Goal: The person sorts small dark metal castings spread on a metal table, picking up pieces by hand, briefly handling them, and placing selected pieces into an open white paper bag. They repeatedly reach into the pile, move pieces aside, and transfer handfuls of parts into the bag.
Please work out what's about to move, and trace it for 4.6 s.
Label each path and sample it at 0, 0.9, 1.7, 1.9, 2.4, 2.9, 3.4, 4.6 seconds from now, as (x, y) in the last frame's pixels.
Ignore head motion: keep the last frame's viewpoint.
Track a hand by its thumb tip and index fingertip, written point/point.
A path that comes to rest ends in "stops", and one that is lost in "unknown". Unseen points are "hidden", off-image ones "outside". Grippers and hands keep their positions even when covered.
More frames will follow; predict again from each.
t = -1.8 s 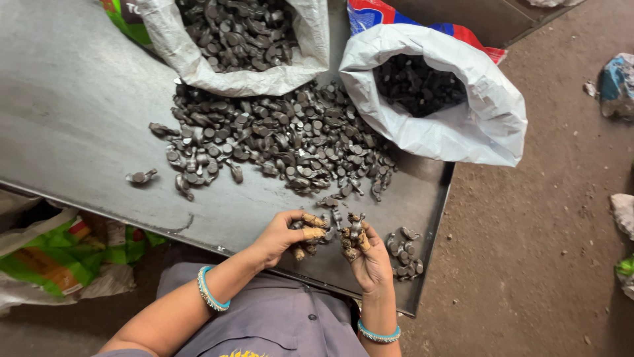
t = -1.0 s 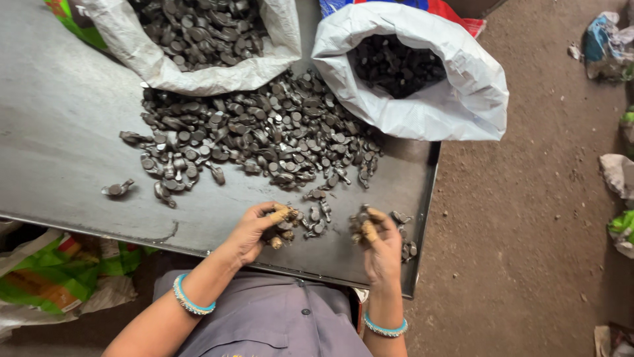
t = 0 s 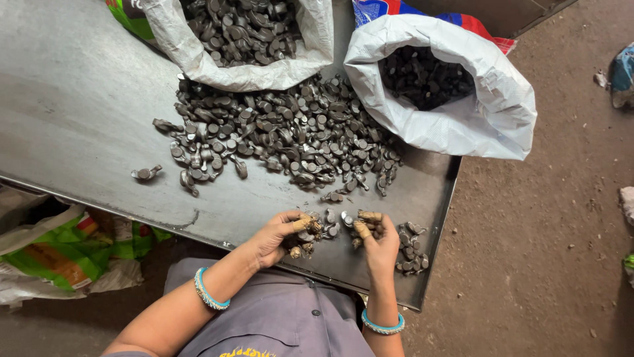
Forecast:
first handful of dark metal castings: (305, 236) (299, 225) (316, 239) (319, 239) (297, 223) (300, 227) (310, 230) (311, 242)
left hand: (308, 219)/(314, 219) (300, 201)/(313, 207) (334, 229)/(330, 234) (331, 223)/(333, 232) (299, 199)/(310, 203) (306, 204)/(315, 207) (306, 203)/(322, 209) (318, 218)/(329, 221)
right hand: (358, 223)/(363, 215) (333, 213)/(339, 203) (355, 224)/(357, 209) (356, 222)/(356, 213) (332, 204)/(335, 187) (355, 223)/(358, 207) (341, 225)/(346, 206) (361, 233)/(359, 221)

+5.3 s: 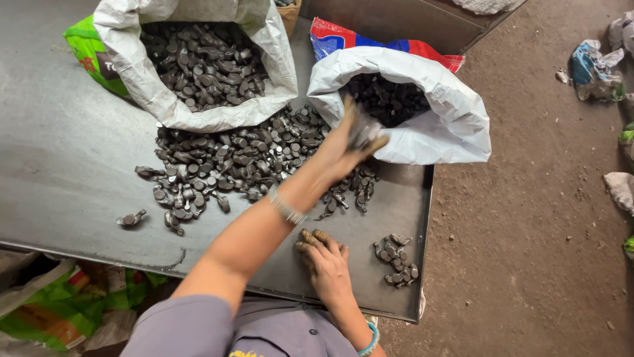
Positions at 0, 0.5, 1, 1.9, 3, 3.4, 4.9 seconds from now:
second handful of dark metal castings: hidden hidden (319, 237) (308, 263) (273, 214) (284, 223) (307, 265)
left hand: (351, 94)/(372, 111) (325, 220)/(323, 200) (312, 246)/(307, 235) (313, 237)/(322, 248) (280, 224)/(269, 193) (291, 236)/(283, 216) (318, 244)/(321, 247)
right hand: (308, 261)/(303, 245) (332, 236)/(335, 228) (337, 237)/(342, 227) (341, 230)/(335, 233) (308, 239)/(310, 216) (323, 251)/(321, 229) (343, 257)/(348, 244)

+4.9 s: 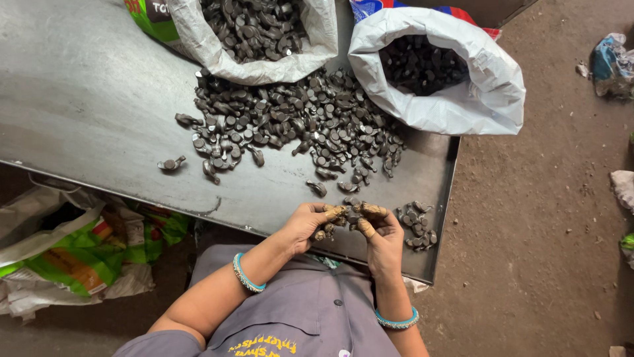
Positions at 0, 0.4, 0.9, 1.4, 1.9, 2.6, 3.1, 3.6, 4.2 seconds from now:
second handful of dark metal castings: (327, 226) (329, 231) (335, 236) (326, 219) (304, 191) (324, 211) (341, 230) (338, 228) (325, 212)
left hand: (339, 207)/(341, 211) (344, 211)/(346, 217) (346, 214)/(351, 225) (330, 196)/(339, 209) (314, 193)/(307, 180) (341, 205)/(343, 202) (347, 211)/(354, 217) (345, 212)/(351, 218) (327, 188)/(333, 191)
right hand: (362, 221)/(368, 209) (368, 218)/(363, 212) (373, 216)/(364, 221) (359, 224)/(363, 215) (345, 203)/(359, 194) (379, 215)/(375, 205) (376, 209)/(369, 211) (369, 215)/(371, 221) (347, 220)/(356, 209)

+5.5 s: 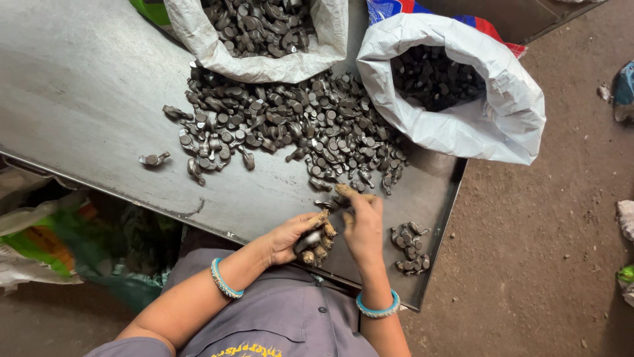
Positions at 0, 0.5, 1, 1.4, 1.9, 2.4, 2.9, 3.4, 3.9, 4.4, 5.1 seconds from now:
small dark metal casting: (325, 204) (325, 204) (325, 204) (325, 203) (352, 219) (358, 221) (323, 235) hidden hidden hidden hidden
left hand: (324, 214)/(332, 226) (326, 229)/(331, 243) (322, 221)/(334, 237) (323, 222)/(333, 233) (323, 229)/(331, 240) (323, 230)/(331, 240) (319, 222)/(335, 231) (318, 225)/(337, 236) (319, 223)/(338, 234) (320, 223)/(339, 234) (312, 219)/(329, 215)
right hand: (348, 215)/(345, 192) (370, 224)/(373, 204) (360, 236)/(363, 213) (328, 211)/(335, 192) (352, 228)/(360, 210) (359, 227)/(369, 211) (337, 219)/(344, 205) (350, 213)/(355, 198) (374, 226)/(377, 211) (377, 231)/(376, 222) (335, 231)/(343, 219)

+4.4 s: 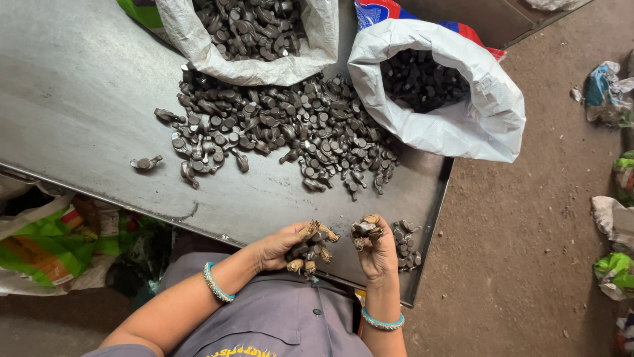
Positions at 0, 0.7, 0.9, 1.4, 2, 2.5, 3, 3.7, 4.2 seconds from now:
second handful of dark metal castings: (306, 249) (306, 238) (329, 198) hidden hidden hidden hidden hidden hidden
left hand: (314, 224)/(333, 234) (306, 220)/(322, 216) (331, 169)/(351, 173) (365, 138)/(363, 117) (192, 175)/(150, 80) (228, 188)/(223, 148) (303, 226)/(298, 192) (319, 223)/(320, 195) (316, 226)/(318, 218)
right hand: (370, 230)/(369, 221) (329, 231)/(336, 219) (354, 223)/(354, 214) (339, 226)/(338, 221) (254, 191)/(251, 152) (260, 190)/(247, 146) (341, 221)/(340, 198) (333, 232)/(343, 224) (338, 229)/(336, 216)

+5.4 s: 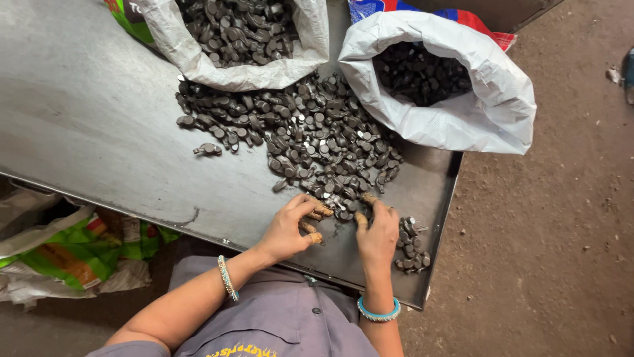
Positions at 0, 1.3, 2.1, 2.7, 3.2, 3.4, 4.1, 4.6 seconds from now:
third handful of dark metal castings: (308, 223) (303, 217) (293, 212) (296, 213) (315, 237) (312, 238) (306, 227) (305, 223)
small dark metal casting: (365, 211) (411, 226) hidden hidden hidden hidden hidden hidden
small dark metal casting: hidden hidden (337, 229) (356, 227) (324, 232) hidden hidden hidden
left hand: (318, 235)/(324, 209) (322, 224)/(321, 213) (311, 218)/(309, 204) (314, 220)/(313, 209) (316, 210)/(327, 226) (320, 216)/(325, 232) (327, 241)/(318, 221) (323, 227)/(323, 223)
right hand: (360, 216)/(370, 201) (407, 225)/(416, 222) (334, 242)/(344, 224) (362, 228)/(356, 220) (347, 224)/(346, 215) (350, 212)/(356, 202) (348, 222)/(353, 212) (347, 225)/(347, 214)

